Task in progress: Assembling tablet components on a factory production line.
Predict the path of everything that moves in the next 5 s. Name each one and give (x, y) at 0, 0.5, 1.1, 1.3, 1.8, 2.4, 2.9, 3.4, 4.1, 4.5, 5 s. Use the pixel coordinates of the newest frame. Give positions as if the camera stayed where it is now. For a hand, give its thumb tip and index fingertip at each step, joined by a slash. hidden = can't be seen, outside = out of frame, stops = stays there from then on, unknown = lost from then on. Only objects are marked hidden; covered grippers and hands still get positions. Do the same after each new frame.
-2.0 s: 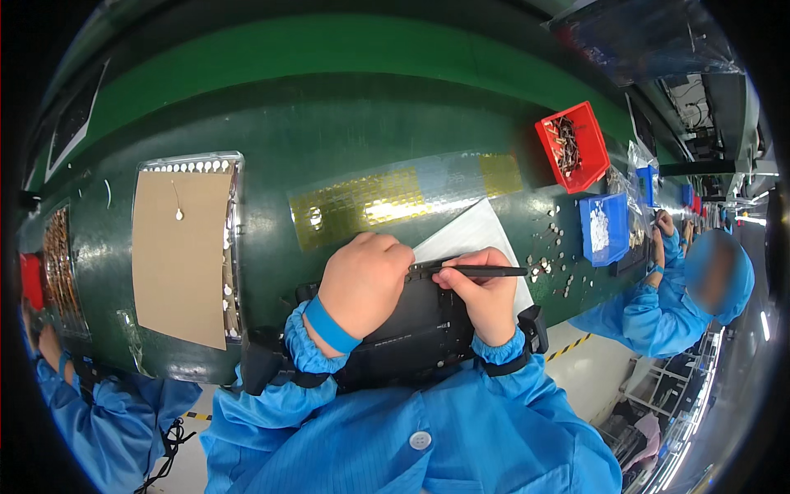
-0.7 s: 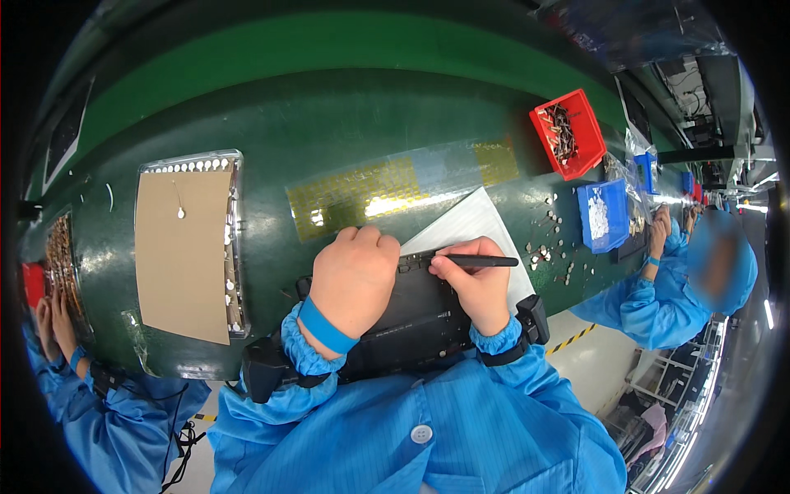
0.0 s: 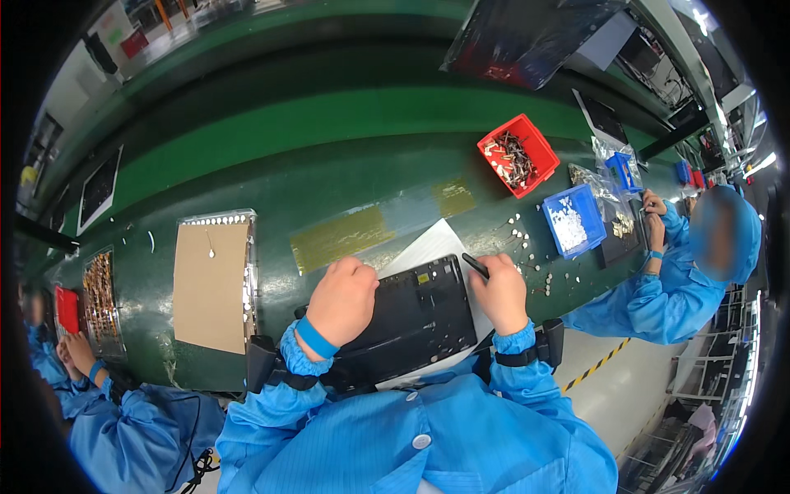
black tablet housing on white foam sheet: (401, 321) (427, 340) (326, 102) (332, 100) (316, 92) stops
black tweezers: (478, 268) (538, 274) (510, 304) (515, 305) (525, 290) (495, 272) (502, 254) (504, 254) (550, 250) (531, 268) (504, 270)
left hand: (373, 285)/(371, 283) (390, 277)/(382, 270) (291, 66)/(293, 66) (300, 67)/(300, 60) (465, 287)/(488, 274) (459, 266)/(480, 257) (474, 275)/(491, 258) (479, 274)/(493, 256) (478, 274)/(493, 257) (480, 278)/(497, 263) (480, 284)/(490, 275)
right hand: (476, 273)/(479, 264) (512, 272)/(513, 266) (495, 283)/(499, 281) (499, 284)/(505, 279) (519, 279)/(522, 274) (497, 275)/(498, 268) (508, 260)/(508, 257) (508, 260)/(508, 255) (546, 251)/(552, 245) (534, 270)/(532, 259) (512, 270)/(510, 262)

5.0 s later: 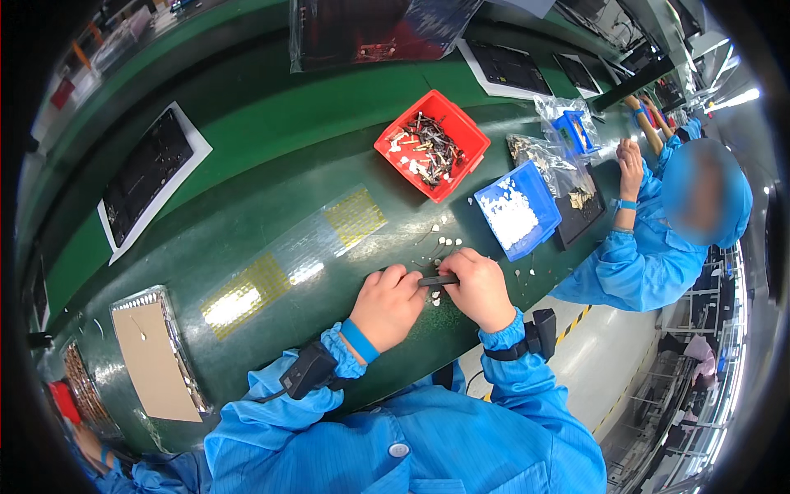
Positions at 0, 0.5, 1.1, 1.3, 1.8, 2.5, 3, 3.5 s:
black tweezers: (441, 280) (437, 277) (511, 249) (459, 284) (444, 276) (490, 262) (455, 283) (469, 279)
left hand: (413, 304)/(423, 291) (413, 298)/(422, 283) (412, 297)/(423, 277) (418, 302)/(432, 284) (422, 307)/(435, 292) (416, 306)/(429, 290) (421, 312)/(435, 300) (420, 316)/(436, 301)
right hand: (451, 279)/(446, 271) (441, 277)/(443, 272) (510, 255)/(510, 243) (465, 284)/(461, 275) (448, 278)/(447, 272) (484, 261)/(489, 255) (459, 286)/(459, 279) (455, 285)/(460, 281)

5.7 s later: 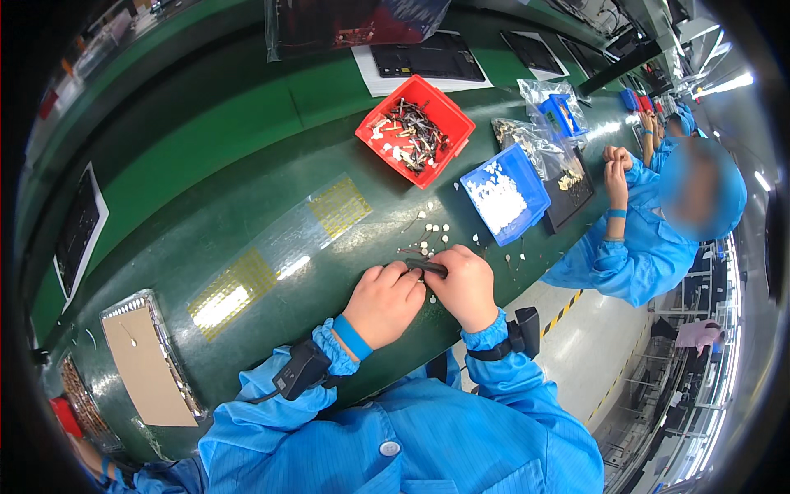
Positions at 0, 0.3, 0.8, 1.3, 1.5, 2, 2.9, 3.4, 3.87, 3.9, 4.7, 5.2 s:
black tablet housing on white foam sheet: (425, 58) (425, 58) (425, 58) (425, 58) (425, 58) (425, 58) (425, 58) (425, 58) (346, 67) (336, 65) (103, 253) (314, 378)
black tweezers: (428, 267) (441, 261) (467, 271) (457, 275) (479, 267) (487, 286) (493, 268) (416, 322) (402, 339) (402, 338) (430, 324) (440, 333)
small coin motor with wire: hidden hidden hidden hidden hidden (448, 283) (446, 258) hidden hidden hidden hidden hidden
left hand: (412, 301)/(419, 286) (414, 299)/(418, 286) (417, 306)/(425, 294) (415, 310)/(424, 295) (414, 309)/(425, 295) (443, 294)/(444, 281) (438, 268)/(439, 264) (295, 152)/(298, 142) (257, 104)/(260, 99) (249, 103)/(251, 98) (61, 196)/(53, 173) (327, 283)/(323, 260)
right hand: (431, 271)/(436, 265) (442, 267)/(448, 259) (471, 271)/(468, 260) (458, 278)/(459, 270) (472, 271)/(473, 259) (457, 284)/(461, 279) (475, 267)/(481, 248) (392, 317)/(392, 310) (377, 327)/(378, 320) (377, 326)/(378, 319) (405, 308)/(408, 307) (413, 335)/(412, 331)

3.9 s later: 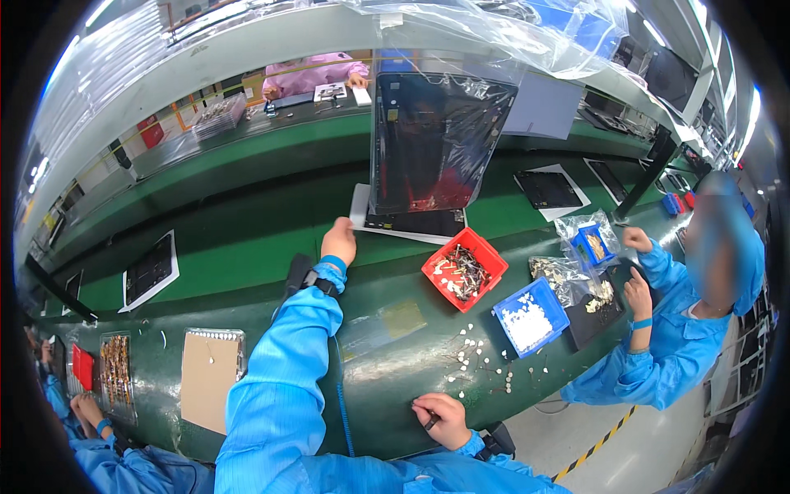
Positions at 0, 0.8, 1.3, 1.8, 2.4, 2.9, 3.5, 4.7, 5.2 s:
black tablet housing on white foam sheet: (413, 217) (268, 288) (354, 431) (356, 429) (367, 429) stops
black tweezers: (432, 421) (455, 412) (462, 420) (409, 444) (445, 385) (462, 257) (461, 258) (407, 364) (404, 364)
left hand: (349, 228)/(351, 225) (214, 239)/(208, 220) (384, 371)/(386, 355) (391, 370)/(390, 355) (391, 383)/(385, 372) (359, 373)/(351, 348) (362, 372)/(352, 348) stops
right hand: (415, 409)/(417, 403) (439, 397)/(440, 396) (440, 418)/(441, 415) (400, 448)/(405, 443) (430, 391)/(436, 382) (466, 266)/(472, 261) (465, 268)/(467, 261) (401, 372)/(401, 367) (401, 372)/(407, 364)

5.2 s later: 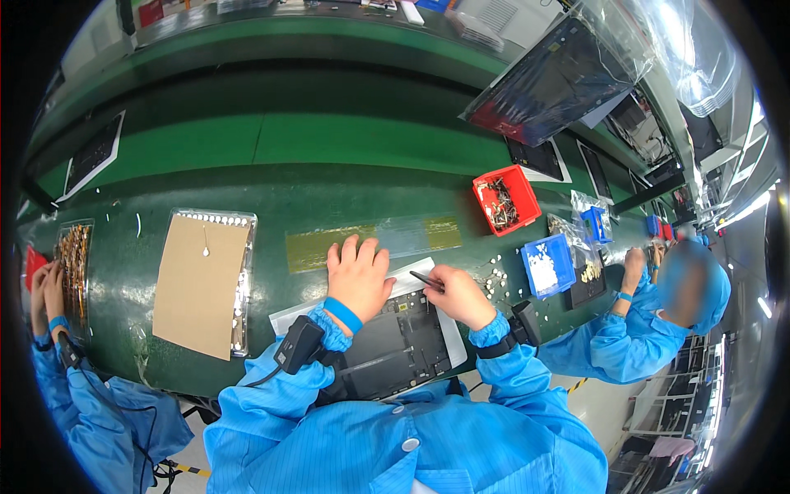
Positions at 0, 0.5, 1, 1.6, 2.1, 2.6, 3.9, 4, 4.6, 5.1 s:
black tablet housing on white foam sheet: (383, 350) (383, 350) (383, 350) (383, 350) (383, 350) (383, 350) (368, 358) (368, 358) (367, 356) (367, 351)
black tweezers: (428, 282) (439, 262) (422, 260) (425, 267) (425, 267) (436, 268) (423, 307) (424, 308) (422, 311) (451, 331)
left hand: (388, 281)/(384, 253) (384, 282)/(380, 252) (378, 296)/(377, 264) (379, 298)/(378, 264) (378, 298)/(377, 263) (378, 298)/(377, 263) (369, 322)/(378, 316) (369, 321)/(378, 316) (355, 314)/(353, 293) (352, 313)/(349, 308)
right hand: (425, 290)/(431, 283) (427, 271)/(431, 267) (400, 264)/(407, 254) (402, 266)/(411, 264) (402, 267)/(411, 266) (408, 268)/(416, 265) (401, 311)/(409, 307) (402, 311)/(410, 307) (398, 313)/(405, 308) (426, 329)/(435, 323)

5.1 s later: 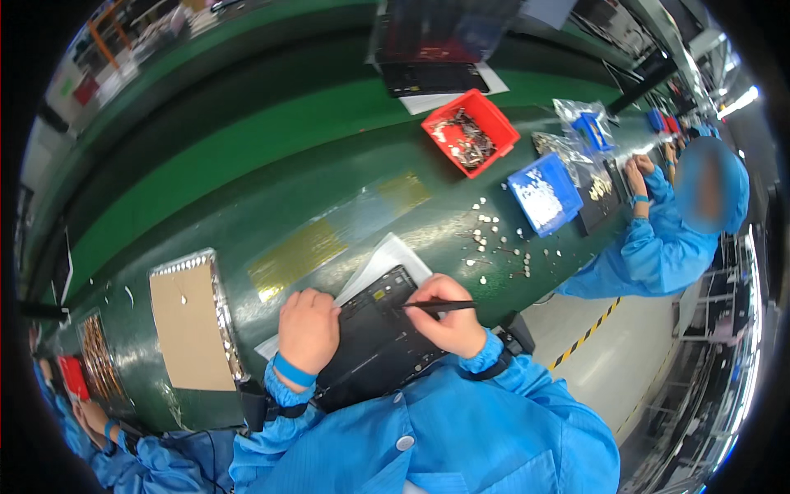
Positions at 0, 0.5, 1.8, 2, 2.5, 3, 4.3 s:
black tablet housing on white foam sheet: (368, 341) (315, 257) (181, 171) stops
black tablet housing on white foam sheet: (434, 77) (434, 77) (382, 84) (355, 84) (248, 52) (304, 336) (357, 318)
black tweezers: (441, 305) (483, 268) (505, 278) (509, 276) (504, 265) (502, 240) (426, 336)
left hand: (334, 311)/(329, 307) (235, 223)/(237, 206) (317, 106)/(322, 101) (292, 90)/(291, 97) (176, 76)/(166, 78) (307, 225)/(309, 185) (347, 264)/(344, 260)
right hand: (412, 309)/(419, 301) (485, 270)/(481, 258) (484, 262)/(491, 258) (490, 261)/(496, 258) (484, 253)/(491, 249) (486, 230)/(486, 227) (416, 345)/(420, 337)

